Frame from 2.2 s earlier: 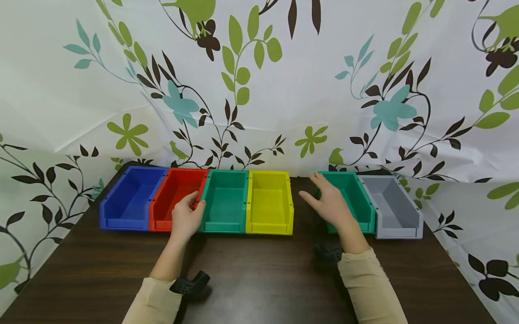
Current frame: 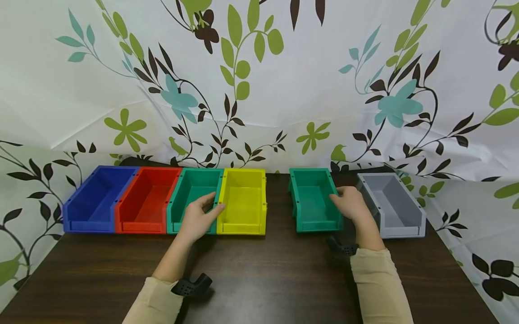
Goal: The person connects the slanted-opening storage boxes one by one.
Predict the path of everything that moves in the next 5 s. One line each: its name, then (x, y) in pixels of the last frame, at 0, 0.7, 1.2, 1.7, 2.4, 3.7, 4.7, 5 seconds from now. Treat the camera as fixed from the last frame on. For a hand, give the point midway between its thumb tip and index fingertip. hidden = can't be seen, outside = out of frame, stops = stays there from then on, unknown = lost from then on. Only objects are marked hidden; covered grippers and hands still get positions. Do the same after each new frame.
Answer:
green storage box: (315, 201) (303, 192) (295, 192) (292, 193) (291, 193) (290, 193) stops
right hand: (333, 192) (322, 188) (313, 186) (311, 187) (303, 182) (266, 200) (264, 206) (262, 208)

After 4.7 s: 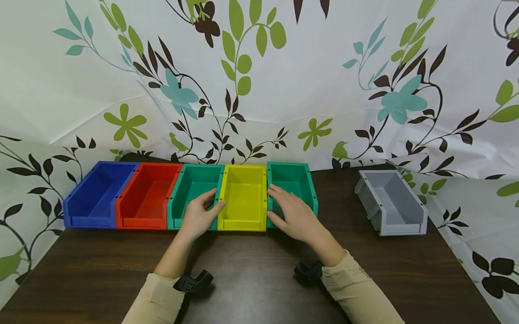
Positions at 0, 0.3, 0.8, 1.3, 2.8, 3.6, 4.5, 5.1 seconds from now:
gray storage box: (392, 202) (392, 202) (392, 202) (392, 202) (390, 203) (364, 198) (338, 190) (336, 191)
right hand: (265, 204) (263, 206) (263, 209) (264, 208) (418, 191) (388, 200) (360, 188) (356, 188)

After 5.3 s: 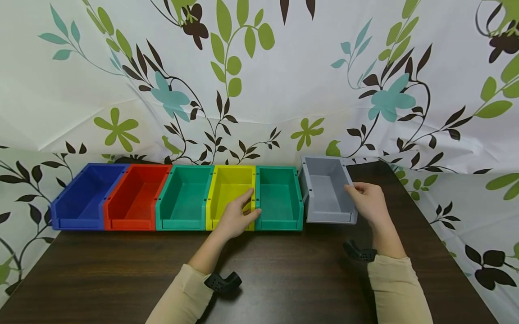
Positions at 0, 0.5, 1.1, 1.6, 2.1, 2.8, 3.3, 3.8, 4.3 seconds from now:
right hand: (349, 186) (341, 179) (306, 192) (305, 193) (304, 196) (302, 193) (302, 194) (303, 195) (299, 180)

